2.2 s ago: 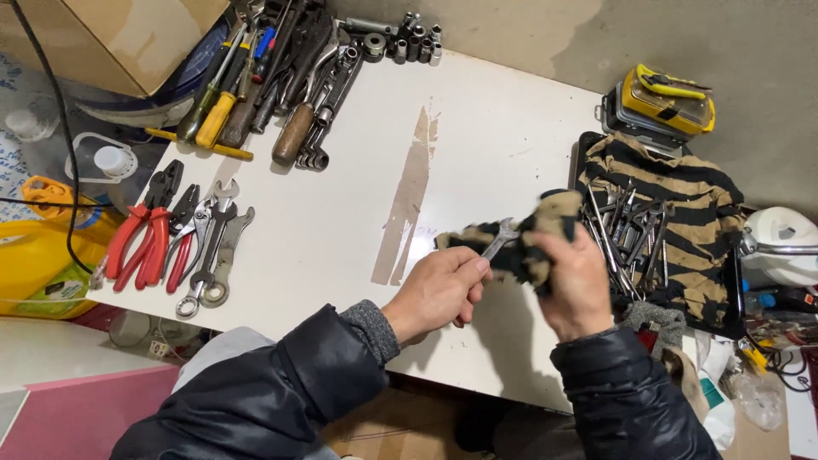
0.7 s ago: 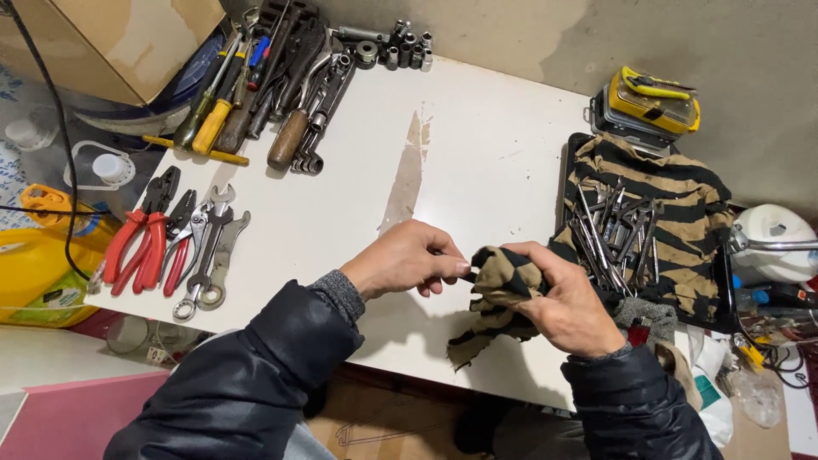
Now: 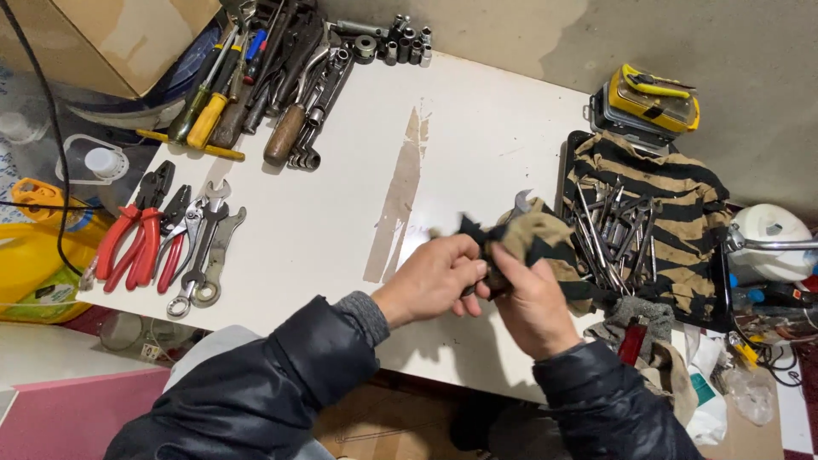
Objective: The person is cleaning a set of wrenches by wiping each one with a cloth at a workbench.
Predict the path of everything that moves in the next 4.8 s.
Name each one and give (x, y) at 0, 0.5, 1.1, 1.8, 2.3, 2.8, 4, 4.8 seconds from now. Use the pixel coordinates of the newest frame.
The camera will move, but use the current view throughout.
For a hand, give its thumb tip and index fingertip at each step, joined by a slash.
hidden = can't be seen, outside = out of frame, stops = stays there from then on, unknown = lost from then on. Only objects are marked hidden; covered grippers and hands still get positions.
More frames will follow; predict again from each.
silver open-end wrench: (506, 226) (498, 264) (469, 227) (463, 224) (484, 223) (480, 249) hidden hidden
small black and tan striped rag: (521, 243) (530, 234) (476, 292) (525, 237) (477, 243) (523, 234) (505, 244) (500, 236)
left hand: (484, 266)/(486, 266) (493, 279)/(498, 286) (461, 253)/(467, 254) (451, 246)/(464, 247) (453, 258)/(469, 270) (467, 265)/(470, 267) (457, 272)/(473, 262) (457, 261)/(458, 269)
right hand: (493, 247)/(479, 252) (525, 216)/(526, 232) (476, 339)/(459, 293) (528, 237)/(550, 204) (486, 244)/(484, 231) (531, 226)/(518, 223) (520, 216)/(516, 216) (514, 228)/(488, 218)

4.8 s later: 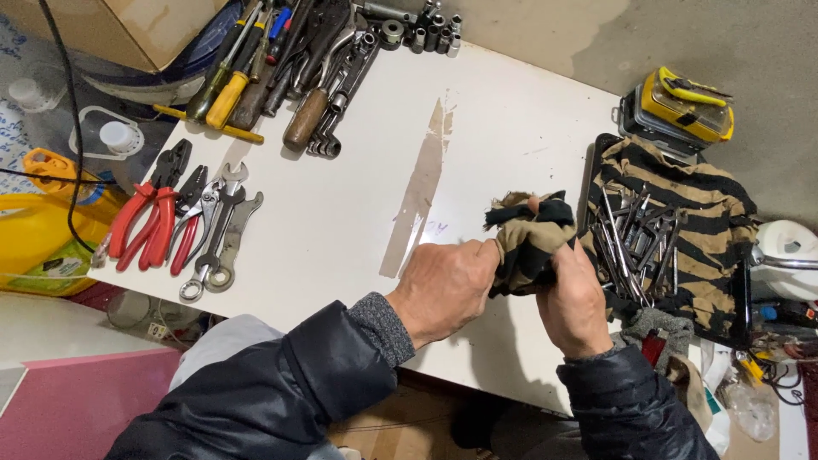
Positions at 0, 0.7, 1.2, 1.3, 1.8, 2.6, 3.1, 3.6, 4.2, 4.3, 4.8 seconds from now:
small black and tan striped rag: (530, 241) (517, 253) (542, 247) (529, 252) (533, 249) (551, 250) (569, 243) (557, 236) (568, 242) (579, 236) (582, 243)
left hand: (482, 264)/(482, 272) (489, 270)/(487, 280) (484, 273)/(494, 276) (482, 272)/(493, 274) (487, 277)/(498, 267) (486, 280)/(497, 284) (495, 251)/(511, 266) (508, 259)/(520, 275) (509, 262)/(521, 281) (505, 256)/(517, 274) (513, 261)/(524, 283)
right hand: (547, 234)/(518, 222) (510, 248)/(507, 244) (551, 221)/(550, 220) (520, 235)/(526, 228) (525, 234)/(531, 224) (556, 228)/(558, 233) (557, 237)/(565, 223) (555, 224)/(555, 230) (580, 211)/(577, 217) (605, 203)/(588, 202) (582, 213)/(587, 217)

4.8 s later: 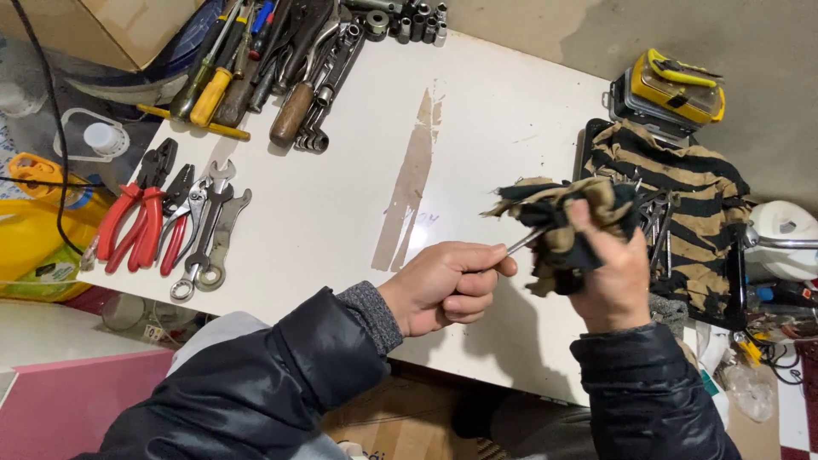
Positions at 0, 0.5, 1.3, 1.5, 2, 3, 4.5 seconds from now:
silver open-end wrench: (515, 248) (502, 239) (485, 228) (481, 224) (486, 226) (499, 266) (502, 266)
small black and tan striped rag: (569, 227) (533, 247) (560, 245) (540, 238) (522, 259) (517, 292) (514, 286)
left hand: (501, 248)/(512, 270) (490, 256)/(485, 274) (477, 246)/(479, 257) (474, 248)/(484, 240) (497, 234)/(493, 231) (494, 264)/(490, 273) (494, 268)/(499, 283)
right hand: (568, 198)/(573, 202) (509, 272)/(517, 233) (550, 222)/(540, 236) (536, 233)/(538, 229) (540, 227)/(533, 215) (508, 264)/(513, 258) (503, 256)/(501, 232)

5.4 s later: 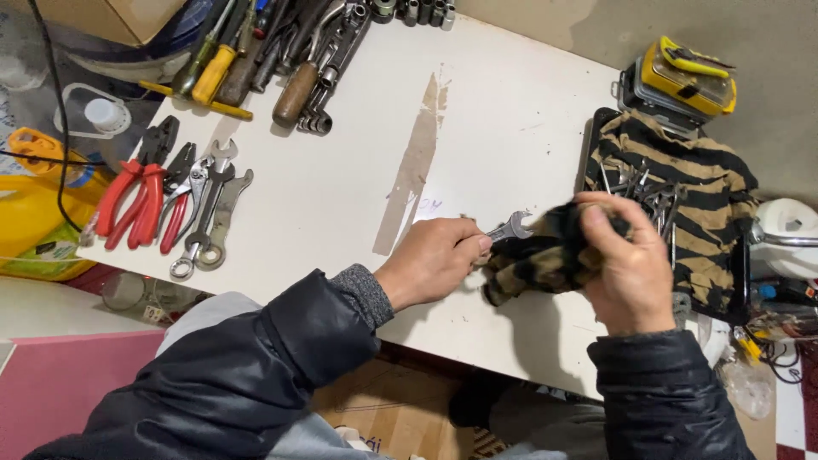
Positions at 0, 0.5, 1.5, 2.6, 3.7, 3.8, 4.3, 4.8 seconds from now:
silver open-end wrench: (495, 236) (505, 240) (509, 244) (494, 238) (519, 267) (520, 267) (524, 266) (509, 232)
small black and tan striped rag: (546, 253) (540, 257) (529, 256) (494, 293) (543, 254) (530, 285) (547, 241) (510, 268)
left hand: (486, 238)/(478, 262) (495, 246)/(496, 256) (508, 244)/(509, 254) (488, 234)/(491, 263) (512, 263)/(514, 288) (496, 266)/(493, 282) (510, 272)/(520, 289) (488, 207)/(494, 274)
right hand: (589, 215)/(584, 200) (571, 196)/(577, 184) (576, 203)/(572, 192) (480, 308)/(480, 267) (525, 231)/(535, 205) (512, 269)/(509, 248) (568, 197)/(580, 187) (502, 242)/(523, 223)

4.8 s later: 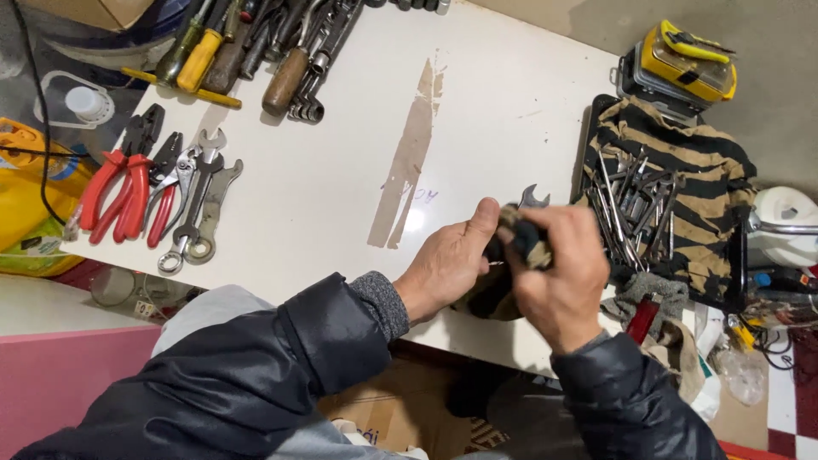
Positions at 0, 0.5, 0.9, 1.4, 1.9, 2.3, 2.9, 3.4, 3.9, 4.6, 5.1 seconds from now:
silver open-end wrench: (509, 222) (492, 238) (490, 239) (487, 239) (495, 222) (481, 241) (493, 220) (484, 234) (484, 231) (484, 225) (492, 222)
small black and tan striped rag: (510, 259) (520, 243) (517, 238) (512, 231) (508, 235) (509, 232) (489, 269) (496, 254) (506, 245) (521, 228) (539, 225)
left hand: (487, 197)/(493, 266) (481, 202)/(488, 269) (478, 199)/(488, 270) (475, 200)/(486, 272) (474, 197)/(482, 267) (468, 198)/(480, 268) (477, 190)/(494, 223) (479, 205)/(487, 252) (474, 236)/(487, 241) (476, 228)/(497, 227) (478, 230)/(499, 230)
right hand: (501, 233)/(523, 214) (524, 212)/(533, 199) (522, 212)/(529, 202) (517, 219)/(524, 210) (497, 226)/(503, 215) (508, 214)/(517, 207) (477, 246)/(485, 232) (499, 222)/(508, 214) (507, 212)/(514, 203) (526, 203)/(524, 192) (579, 178)/(570, 175)

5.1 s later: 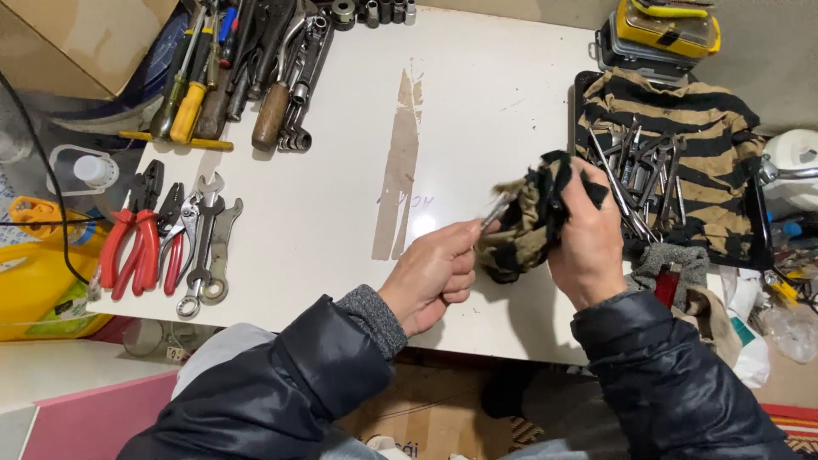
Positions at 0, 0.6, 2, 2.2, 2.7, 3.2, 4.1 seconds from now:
silver open-end wrench: (487, 221) (497, 229) (486, 227) (483, 246) (496, 225) (511, 239) hidden
small black and tan striped rag: (533, 217) (522, 230) (540, 223) (523, 223) (551, 218) (536, 245) (489, 232)
left hand: (474, 231)/(496, 227) (486, 235)/(507, 235) (482, 220)/(500, 246) (487, 226)/(505, 242) (485, 226)/(503, 244) (511, 236)/(528, 253) (443, 191)/(485, 240)
right hand: (564, 165)/(556, 162) (542, 170)/(540, 191) (587, 172)/(558, 176) (521, 203)/(530, 164) (586, 163)/(569, 174) (516, 202)/(529, 183) (490, 249)/(475, 226)

